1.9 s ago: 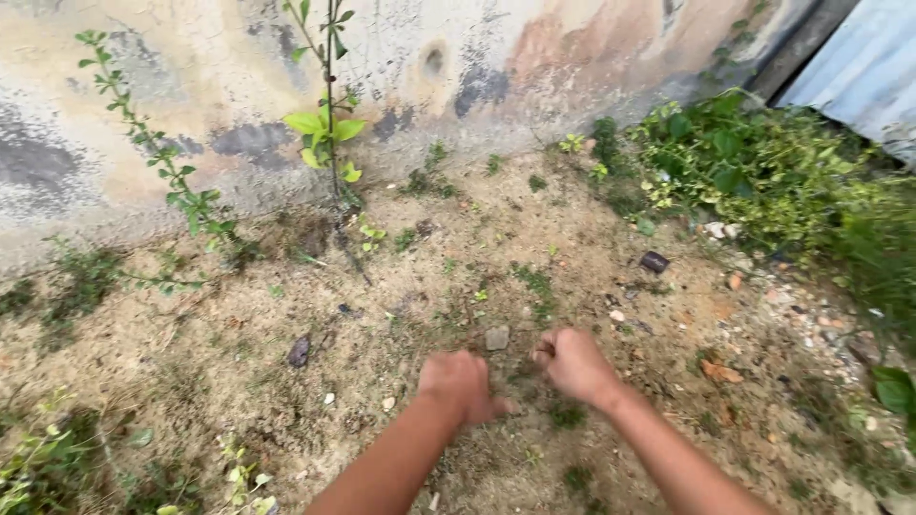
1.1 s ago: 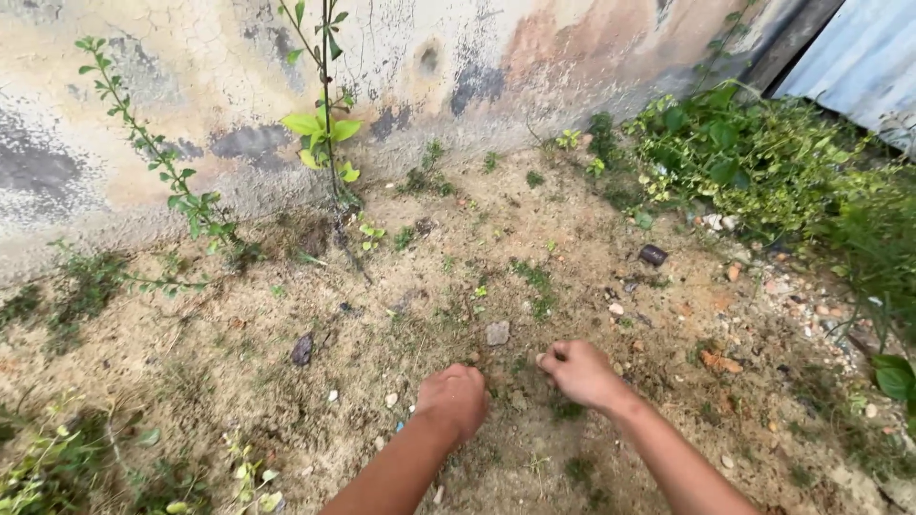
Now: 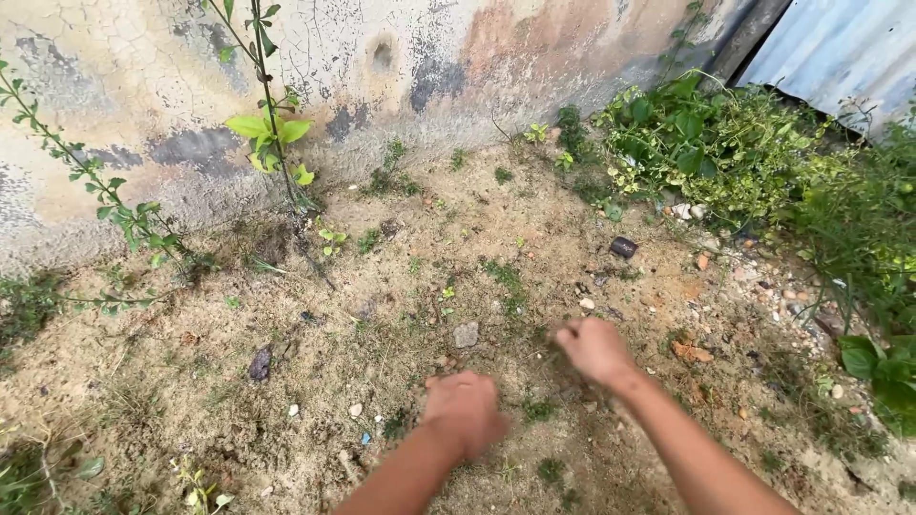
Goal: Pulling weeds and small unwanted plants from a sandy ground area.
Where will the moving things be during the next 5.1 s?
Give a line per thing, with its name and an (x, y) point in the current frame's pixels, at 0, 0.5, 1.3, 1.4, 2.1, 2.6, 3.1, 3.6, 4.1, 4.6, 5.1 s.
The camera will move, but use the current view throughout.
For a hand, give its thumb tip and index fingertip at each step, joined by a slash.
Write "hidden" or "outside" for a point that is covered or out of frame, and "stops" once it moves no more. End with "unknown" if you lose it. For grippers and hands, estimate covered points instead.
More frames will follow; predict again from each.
left hand: (495, 418)/(474, 406) (521, 426)/(513, 416) (495, 387)/(490, 369) (495, 383)/(503, 366) (527, 406)/(524, 383) (504, 395)/(500, 383) (493, 341)/(495, 312) (495, 343)/(489, 327) (485, 349)/(473, 341) (444, 300)/(439, 283) (440, 289)/(444, 279)
right hand: (553, 335)/(554, 337) (536, 365)/(550, 387) (549, 333)/(543, 325) (538, 353)/(547, 342) (542, 355)/(559, 357) (563, 317)/(572, 351) (532, 343)/(541, 345) (519, 307)/(501, 296) (500, 318)/(501, 333) (497, 281)/(510, 276) (503, 285)/(511, 281)

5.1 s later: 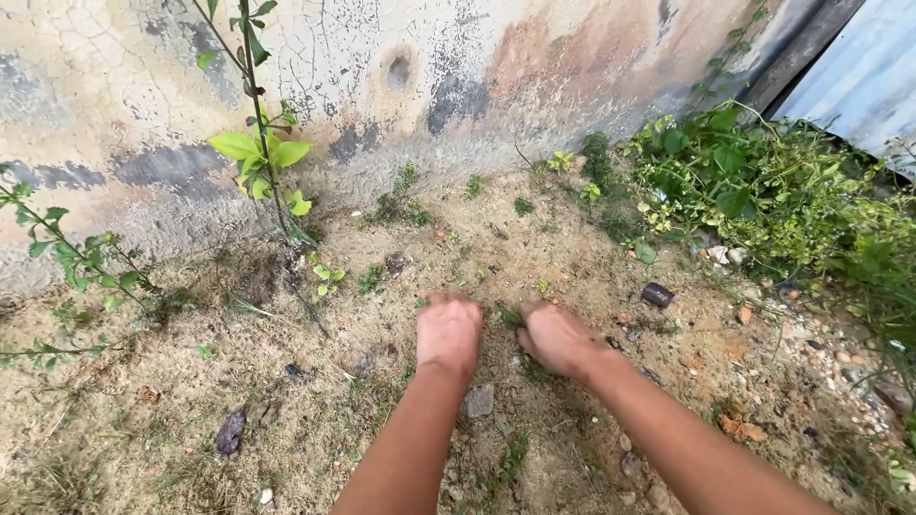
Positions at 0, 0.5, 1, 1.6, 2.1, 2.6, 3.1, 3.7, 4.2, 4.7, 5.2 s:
low green weed tuft: (511, 315) (581, 310) (553, 319) stops
left hand: (456, 334)/(460, 321) (460, 320)/(460, 322) (461, 318)/(460, 310) (505, 338)/(496, 346) (489, 358)/(493, 350) (545, 500)/(530, 493) outside (550, 505)/(527, 485) outside outside outside
right hand: (528, 333)/(536, 327) (585, 306)/(585, 312) (544, 345)/(560, 363) (531, 363)/(552, 375) (533, 359)/(536, 361) (587, 433)/(593, 430) (615, 457)/(611, 423) outside outside outside outside

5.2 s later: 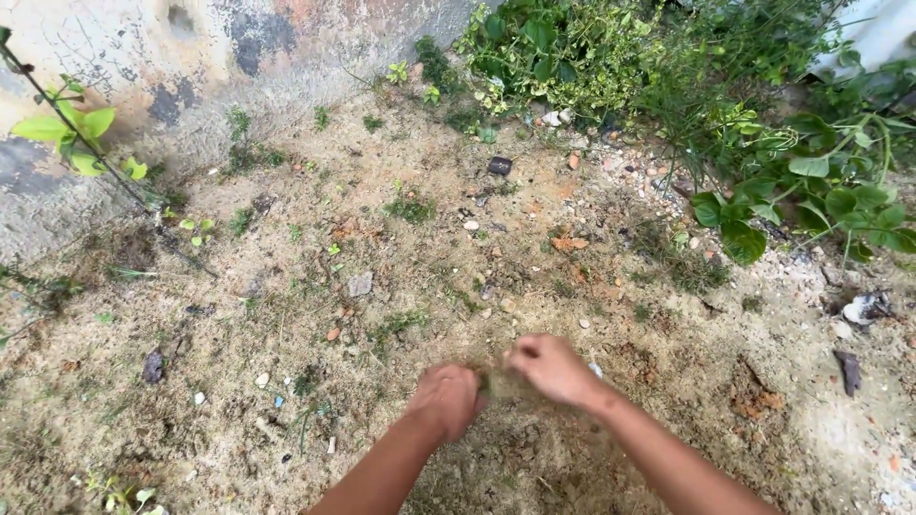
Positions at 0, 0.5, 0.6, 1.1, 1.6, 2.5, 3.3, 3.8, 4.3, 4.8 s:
left hand: (478, 397)/(465, 407) (486, 381)/(483, 389) (500, 387)/(492, 391) (530, 380)/(533, 370) (530, 379)/(543, 386) (487, 391)/(470, 360) (381, 432)/(380, 414) (352, 366)/(350, 368) (309, 323)/(305, 323) (133, 228)/(110, 264)
right hand: (506, 359)/(509, 378) (522, 412)/(535, 434) (531, 401)/(543, 420) (583, 391)/(566, 374) (588, 391)/(568, 382) (540, 384)/(545, 343) (446, 457)/(420, 432) unknown

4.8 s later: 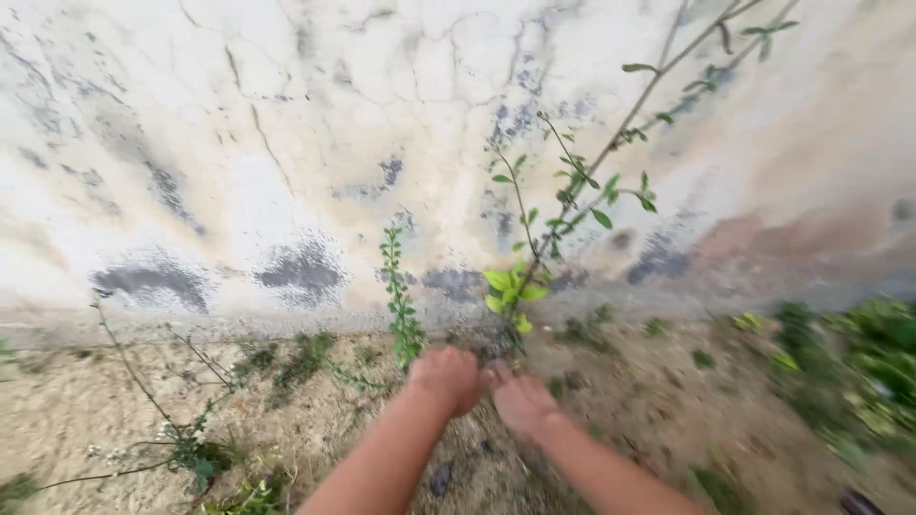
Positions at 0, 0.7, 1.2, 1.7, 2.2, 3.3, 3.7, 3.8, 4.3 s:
tall woody weed with broad yellow-green leaves: (527, 272) (527, 272) (560, 333) (540, 407) (521, 416) (667, 434) (607, 432) (593, 431) (531, 429)
left hand: (496, 377)/(459, 384) (443, 351)/(441, 339) (463, 395)/(458, 385) (483, 395)/(481, 397) (483, 368)/(500, 371) (610, 377)/(623, 393) (502, 410)/(488, 410) (489, 388)/(477, 392) (500, 360)/(495, 366)
right hand: (509, 395)/(501, 384) (492, 365)/(497, 374) (519, 351)/(522, 358) (503, 371)/(512, 380) (494, 375)/(498, 381) (634, 389)/(633, 393) (535, 369)/(514, 349) (518, 358)/(499, 339) (521, 347)/(510, 350)

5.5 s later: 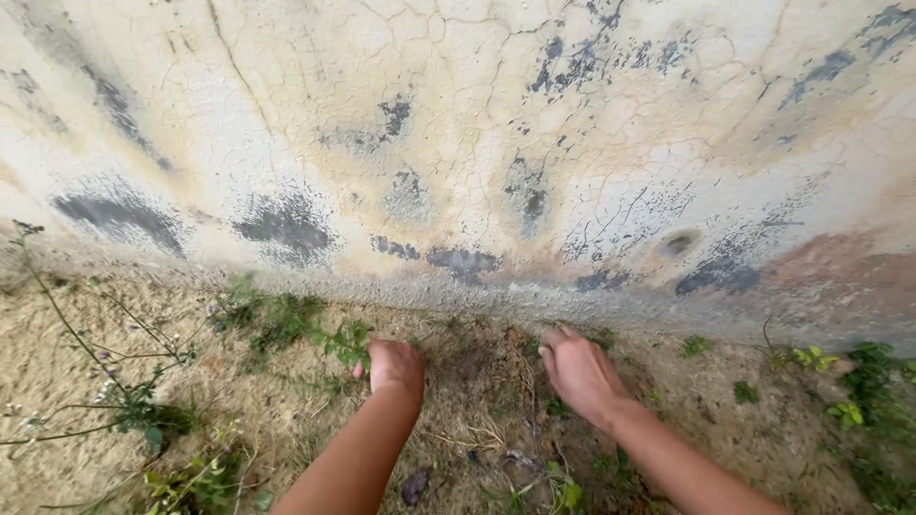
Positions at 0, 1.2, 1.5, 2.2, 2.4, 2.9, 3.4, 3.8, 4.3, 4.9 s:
slender weed with small green leaves: (336, 339) (319, 420) stops
left hand: (403, 394)/(381, 376) (392, 386)/(384, 389) (385, 400)/(386, 387) (364, 392)/(366, 417) (333, 353)/(331, 381) (373, 433)/(363, 410) (434, 404)/(427, 365) (437, 399)/(418, 379) (437, 383)/(426, 374) (514, 419)/(520, 373)
right hand: (552, 355)/(550, 360) (534, 382)/(544, 402) (542, 379)/(547, 395) (455, 366)/(465, 376) (423, 393)/(439, 392) (448, 405)/(442, 416) (483, 328)/(470, 319) (458, 338)/(449, 324) (489, 348)/(496, 358) (615, 349)/(604, 356)

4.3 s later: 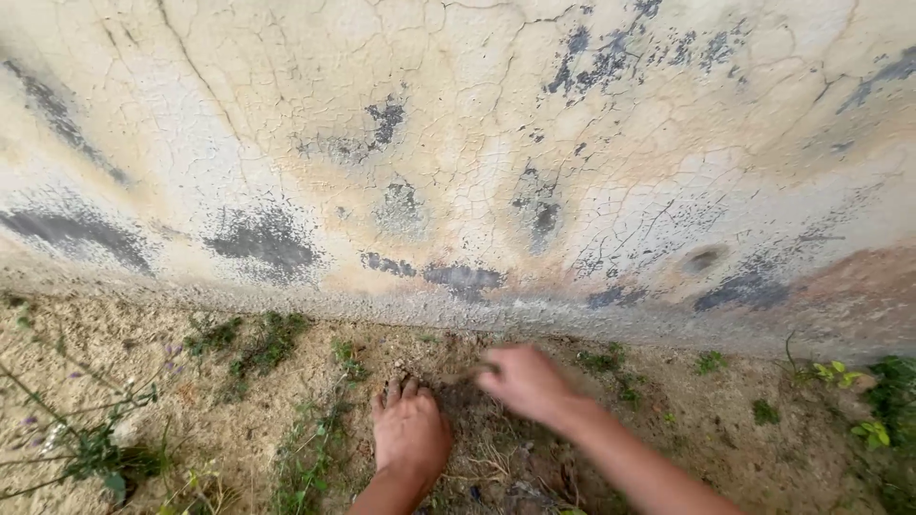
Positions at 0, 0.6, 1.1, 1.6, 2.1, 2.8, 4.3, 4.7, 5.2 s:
tall woody weed with broad yellow-green leaves: outside outside outside outside outside outside outside outside (601, 499)
small dark green weed clump: (604, 362) (597, 355) (603, 358) (622, 399) hidden hidden hidden hidden hidden
left hand: (432, 413)/(420, 401) (516, 450)/(521, 398) (500, 438)/(494, 418) (505, 430)/(499, 384) (496, 429)/(482, 410) (494, 437)/(468, 414) (494, 421)/(494, 406) (510, 407)/(473, 389) (482, 493)/(464, 471)
right hand: (488, 373)/(494, 382) (618, 367)/(605, 374) (613, 373)/(602, 366) (599, 402)/(600, 406) (561, 427)/(572, 442) (579, 433)/(575, 429) (521, 427)/(532, 437) (550, 386)/(543, 403) (533, 398)/(522, 400)

